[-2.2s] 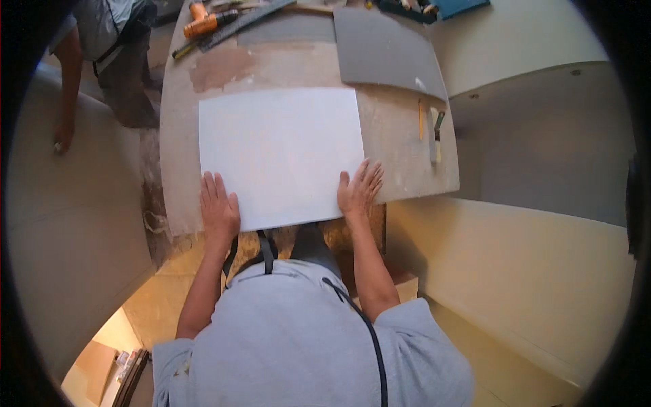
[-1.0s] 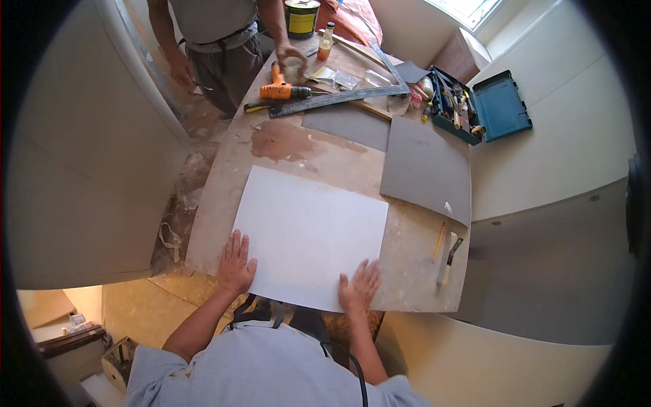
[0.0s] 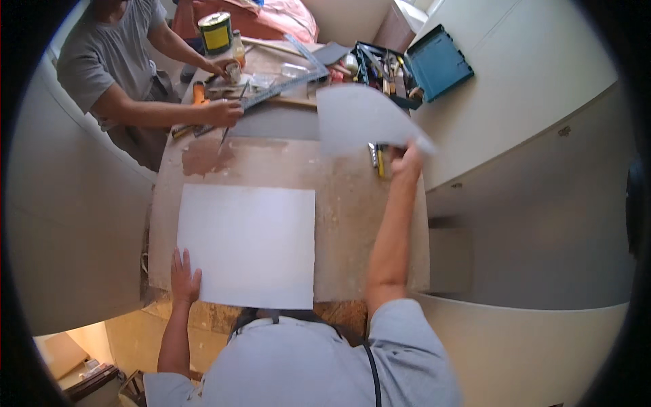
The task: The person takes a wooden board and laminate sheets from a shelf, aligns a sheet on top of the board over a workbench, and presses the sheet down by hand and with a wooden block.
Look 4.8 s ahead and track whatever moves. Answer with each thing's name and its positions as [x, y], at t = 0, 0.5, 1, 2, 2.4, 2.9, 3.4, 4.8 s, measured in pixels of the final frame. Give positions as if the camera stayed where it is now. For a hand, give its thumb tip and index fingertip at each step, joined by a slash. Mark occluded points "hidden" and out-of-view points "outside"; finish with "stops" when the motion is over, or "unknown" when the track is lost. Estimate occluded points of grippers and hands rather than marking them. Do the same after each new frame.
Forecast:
grey laminate sheet with a white mark: [366, 120] [401, 39] [374, 81] [382, 92] stops
long wooden stick: [297, 102] [297, 102] [297, 102] [304, 101] [315, 107] [335, 109] [386, 159] [317, 317]
left hand: [197, 271]/[184, 249] [196, 270]/[182, 248] [199, 273]/[184, 249] [202, 274]/[187, 252] [202, 273]/[186, 250] [201, 270]/[186, 248] [207, 264]/[193, 241] [273, 277]/[265, 244]
right hand: [410, 133]/[407, 130] [413, 57]/[412, 58] [390, 94]/[387, 97] [293, 96]/[297, 94] [304, 103]/[309, 106] [332, 101]/[332, 99] [369, 155]/[374, 149] [314, 313]/[321, 294]

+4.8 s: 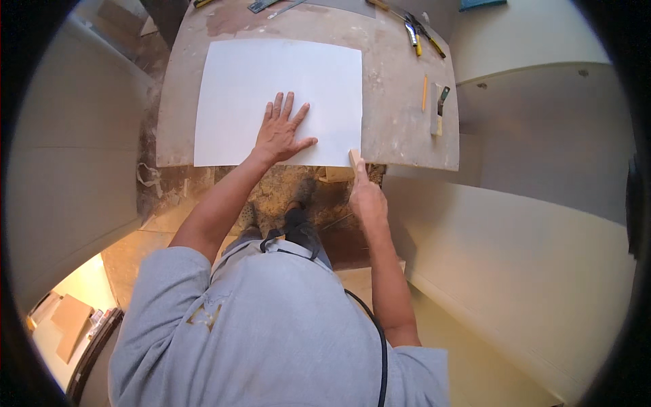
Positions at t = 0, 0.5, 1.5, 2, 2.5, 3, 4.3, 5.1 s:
long wooden stick: [361, 183] [369, 95] [383, 120] [348, 181] [377, 124] [340, 175] [342, 131] [331, 138]
left hand: [315, 136]/[307, 100] [318, 142]/[310, 105] [317, 144]/[308, 106] [303, 146]/[297, 109] unknown
right hand: [361, 177]/[366, 157] [370, 91]/[372, 74] [366, 77]/[372, 63] [343, 171]/[351, 150] [352, 68]/[360, 54] [332, 164]/[339, 143] [308, 70]/[317, 53] [289, 78]/[298, 63]

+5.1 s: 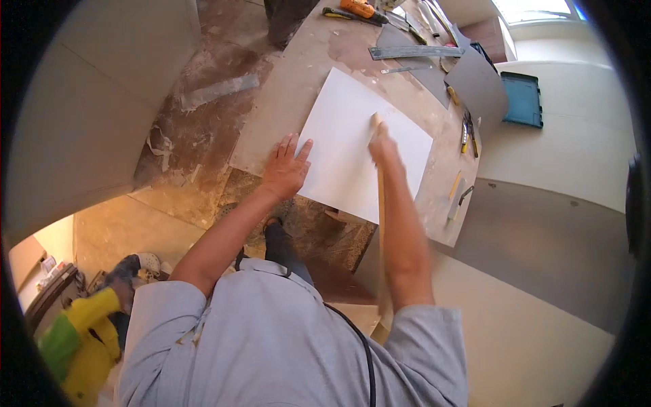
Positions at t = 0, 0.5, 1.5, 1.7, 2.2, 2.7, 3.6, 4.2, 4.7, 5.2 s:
long wooden stick: [381, 198] [376, 184] [358, 200] [345, 228] [318, 202] [320, 236] [309, 263] [356, 163] [327, 221] [303, 213]
left hand: [306, 162]/[308, 138] [291, 171]/[284, 153] [288, 174]/[282, 174] [283, 177]/[277, 179] [282, 177]/[280, 177] stops
right hand: [373, 137]/[380, 124] [365, 118]/[374, 105] [349, 134]/[358, 116] [341, 168]/[349, 150] [313, 184]/[321, 165] [304, 175]/[312, 149] [295, 193]/[306, 170] [336, 90]/[344, 76] [312, 165]/[318, 144] [297, 211]/[301, 184]

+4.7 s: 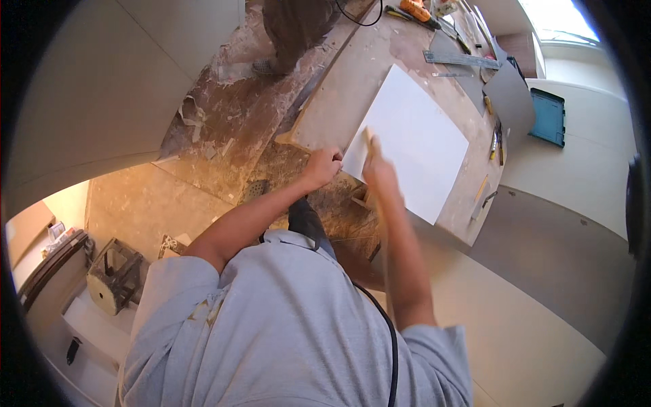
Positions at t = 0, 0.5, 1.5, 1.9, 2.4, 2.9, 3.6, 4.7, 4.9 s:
long wooden stick: [378, 209] [359, 197] [441, 229] [427, 209] [369, 164] [419, 205] [445, 230] [427, 190] [436, 188]
left hand: [342, 161]/[342, 158] [342, 161]/[344, 157] [320, 146]/[314, 149] [322, 147]/[321, 146] [324, 148]/[326, 146] [334, 146]/[323, 140] [330, 149]/[314, 142] [337, 146]/[323, 144] [340, 146]/[322, 147]
right hand: [373, 153]/[380, 135] [355, 194]/[362, 169] [440, 228]/[431, 215] [425, 210]/[413, 196] [366, 168]/[346, 155] [418, 208]/[406, 193] [443, 230]/[435, 215] [416, 183]/[404, 168] [434, 189]/[422, 175]

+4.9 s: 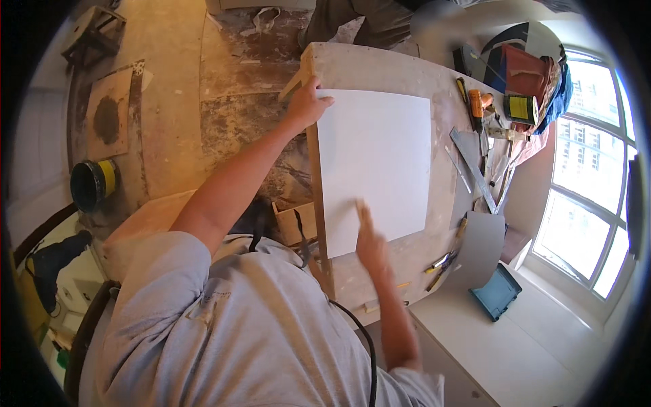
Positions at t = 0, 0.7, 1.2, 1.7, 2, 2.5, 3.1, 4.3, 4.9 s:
long wooden stick: [367, 224] [385, 220] [394, 213] [422, 130] [411, 216] [427, 193] [427, 207] [380, 289] [365, 289]
right hand: [364, 225]/[367, 198] [382, 216]/[388, 192] [391, 213]/[399, 191] [415, 132]/[421, 115] [411, 214]/[417, 194] [423, 188]/[429, 170] [425, 204]/[431, 186] [411, 238]/[420, 233] [406, 238]/[420, 231]

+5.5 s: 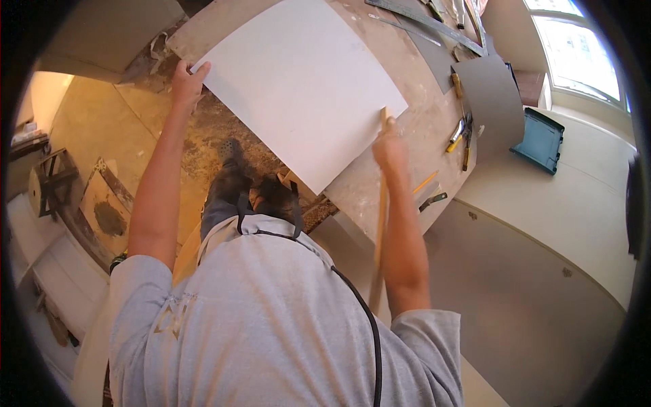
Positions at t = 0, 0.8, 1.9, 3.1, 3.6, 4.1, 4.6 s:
white laminated wooden board: [302, 94] [302, 94] [302, 94] [302, 94] [302, 85] [302, 86] [355, 17]
long wooden stick: [382, 209] [337, 136] outside [400, 213] [409, 196] stops
left hand: [208, 61]/[196, 65] [212, 68]/[199, 70] [218, 71]/[205, 76] [171, 83]/[177, 90] [227, 78]/[222, 81] [230, 72]/[232, 72] outside
right hand: [379, 134]/[385, 120] [360, 111]/[371, 96] [318, 17]/[327, 4] [411, 129]/[423, 123] [363, 140]/[375, 141] [351, 138]/[381, 129] [404, 57]/[417, 60]

